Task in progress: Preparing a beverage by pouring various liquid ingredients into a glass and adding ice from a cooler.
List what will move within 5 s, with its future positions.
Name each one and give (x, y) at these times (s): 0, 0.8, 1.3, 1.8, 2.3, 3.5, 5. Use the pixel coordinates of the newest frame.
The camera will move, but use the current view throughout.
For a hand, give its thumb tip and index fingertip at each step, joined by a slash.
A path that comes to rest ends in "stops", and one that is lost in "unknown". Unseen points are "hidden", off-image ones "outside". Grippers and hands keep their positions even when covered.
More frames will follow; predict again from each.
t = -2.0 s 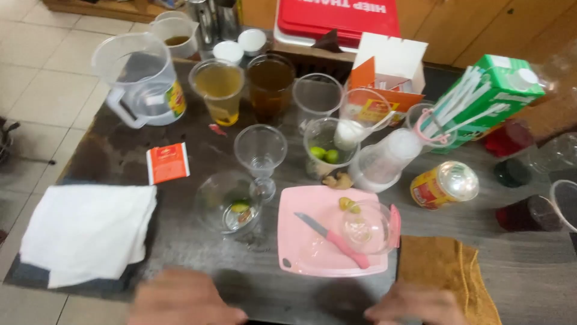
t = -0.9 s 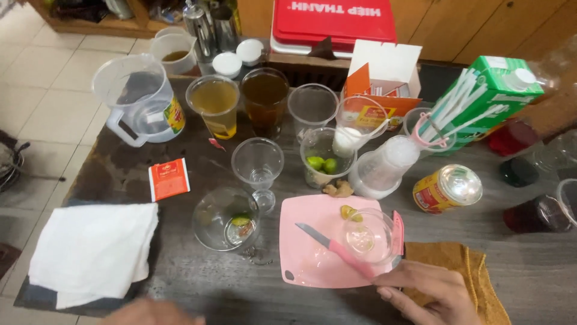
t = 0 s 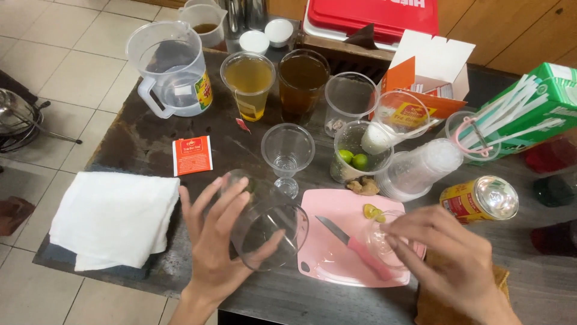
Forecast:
clear glass with lime: (261, 226) (236, 233) (230, 202) (223, 175) (229, 161) (229, 119) (211, 153)
glass of dark tea: (302, 83) (302, 83) (302, 83) (302, 83) (300, 84) outside (279, 93)
left hand: (284, 233)/(246, 195) (268, 257)/(221, 199) (265, 253)/(216, 159) (262, 237)/(210, 147) (264, 223)/(219, 140) (267, 195)/(216, 89) (240, 193)/(207, 127)
right hand: (387, 240)/(385, 228) (373, 138)/(382, 103) (347, 138)/(368, 95) (294, 120)/(324, 93) (276, 116)/(310, 77) (321, 59)/outside (263, 153)/(287, 65)

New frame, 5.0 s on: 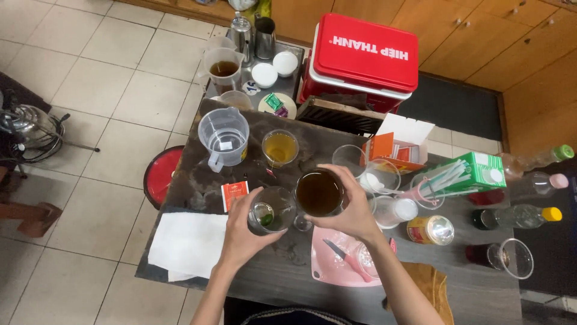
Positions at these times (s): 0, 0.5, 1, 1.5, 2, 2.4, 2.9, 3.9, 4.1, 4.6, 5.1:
clear glass with lime: (270, 211) (264, 210) (261, 213) (267, 212) (255, 245) (246, 259) (245, 258) (283, 243) (302, 249) (304, 262) (318, 238)
glass of dark tea: (319, 193) (305, 194) (291, 199) (315, 190) (339, 135) (327, 118) (319, 130) (319, 136) stops
clear plastic measuring jug: (224, 136) (224, 136) (224, 136) (224, 136) (224, 136) (224, 136) (224, 136) (224, 136) (224, 136) (222, 133) (194, 173)
left hand: (284, 233)/(261, 188) (274, 232)/(254, 188) (273, 232)/(251, 194) (288, 235)/(257, 187) (273, 268)/(248, 221) (265, 278)/(235, 236) (265, 276)/(236, 234) (294, 270)/(279, 213) (282, 256)/(270, 190) (218, 143)/(218, 154) (168, 185)/(170, 178)
right hand: (306, 219)/(320, 167) (298, 222)/(301, 169) (288, 223)/(283, 174) (303, 216)/(312, 165) (325, 149)/(351, 110) (312, 132)/(337, 105) (306, 144)/(330, 118) (278, 268)/(292, 214) (285, 271)/(308, 223) (285, 283)/(308, 236) (296, 261)/(323, 212)

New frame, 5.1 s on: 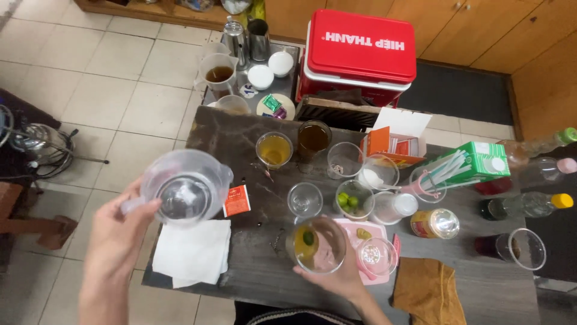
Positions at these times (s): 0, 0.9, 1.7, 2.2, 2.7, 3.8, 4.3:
clear glass with lime: (316, 245) (303, 231) (303, 235) (304, 236) (308, 237) (310, 242) (341, 256)
clear plastic measuring jug: (186, 188) (257, 227) (261, 229) (263, 231) (268, 234) (255, 235) (194, 155)
left hand: (160, 202)/(163, 194) (246, 246)/(233, 235) (264, 249)/(256, 237) (266, 250)/(250, 250) (258, 250)/(258, 226) (229, 243)/(223, 246) (173, 162)/(171, 170)
right hand: (295, 269)/(320, 218) (290, 254)/(310, 204) (289, 258)/(309, 209) (290, 258)/(310, 209) (290, 260)/(311, 210) (292, 268)/(314, 215) (316, 279)/(346, 225)

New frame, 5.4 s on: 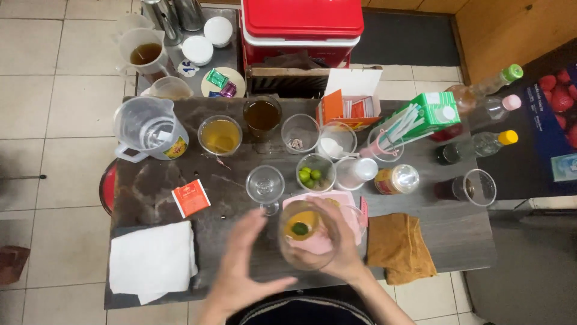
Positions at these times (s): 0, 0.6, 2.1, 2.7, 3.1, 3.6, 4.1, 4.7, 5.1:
clear glass with lime: (307, 234) (287, 263) (313, 279) (307, 277) (280, 270) (262, 256) stops
empty clear plastic cup: (348, 223) (348, 223) (348, 223) (365, 223) (362, 221) (364, 226) (379, 220) (346, 220) (344, 221)
left hand: (290, 276)/(256, 213) (308, 280)/(280, 236) (331, 297)/(306, 255) (324, 295)/(295, 253) (300, 279)/(264, 246) (285, 265)/(248, 238) (268, 301)/(227, 287) (328, 274)/(327, 270) (321, 272)/(321, 269)
right hand: (294, 252)/(313, 202) (364, 232)/(361, 214) (352, 240)/(364, 212) (352, 245)/(372, 205) (363, 247)/(366, 200) (355, 250)/(374, 206) (370, 245)/(385, 198) (351, 233)/(336, 208) (351, 234)/(340, 214)

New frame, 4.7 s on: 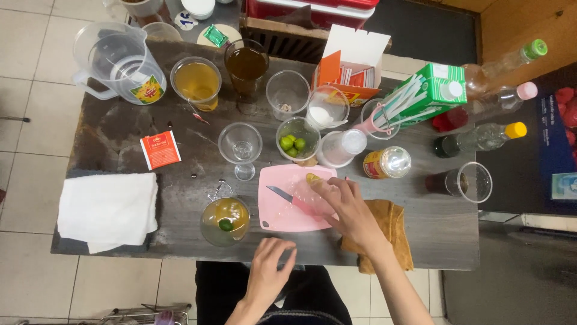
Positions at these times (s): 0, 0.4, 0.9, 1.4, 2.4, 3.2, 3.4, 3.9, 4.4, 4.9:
empty clear plastic cup: (322, 198) (320, 200) (322, 198) (310, 199) (318, 197) (325, 199) (322, 198) (303, 203) (293, 223) (295, 223)
left hand: (294, 253)/(294, 249) (288, 250)/(288, 247) (306, 243)/(298, 221) (322, 219)/(305, 183) (335, 221)/(308, 176) (337, 223)/(317, 176) (337, 221)/(316, 175) (317, 224)/(292, 185) (308, 246)/(284, 205) (309, 248)/(286, 205)
right hand: (326, 214)/(313, 184) (326, 215)/(317, 191) (327, 219)/(334, 191) (334, 226)/(353, 205) (357, 191)/(317, 186) (356, 194)/(313, 192) (357, 193)/(315, 191) (340, 204)/(335, 197) (336, 213)/(333, 204) (328, 222)/(329, 212)

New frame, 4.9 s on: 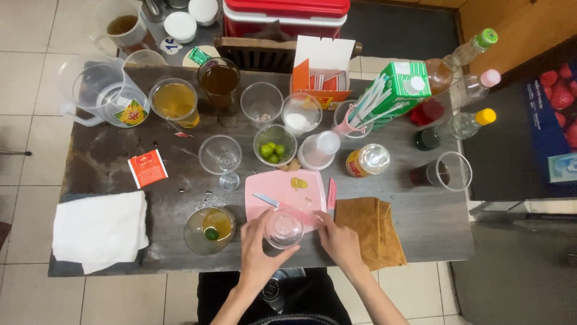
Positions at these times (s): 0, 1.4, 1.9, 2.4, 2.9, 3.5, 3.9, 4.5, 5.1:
clear glass with lime: (209, 230) (214, 232) (246, 253) (314, 280) (368, 306) outside outside (526, 315) (475, 306)
empty clear plastic cup: (283, 229) (304, 215) (314, 211) (321, 215) (375, 231) (444, 237) (458, 229) (438, 236) (399, 234)
left hand: (298, 252)/(271, 212) (241, 235)/(176, 218) (266, 249)/(224, 236) (323, 279)/(290, 253) (373, 301)/(333, 281) outside/(431, 322) outside (527, 308)/(480, 298) (478, 313)/(435, 287)
right hand: (317, 226)/(319, 216) (288, 229)/(306, 207) (305, 225)/(329, 196) (312, 236)/(331, 202) (407, 239)/(365, 215) (436, 256)/(451, 218) (452, 250)/(462, 211) (447, 258)/(432, 215) (420, 254)/(412, 212)

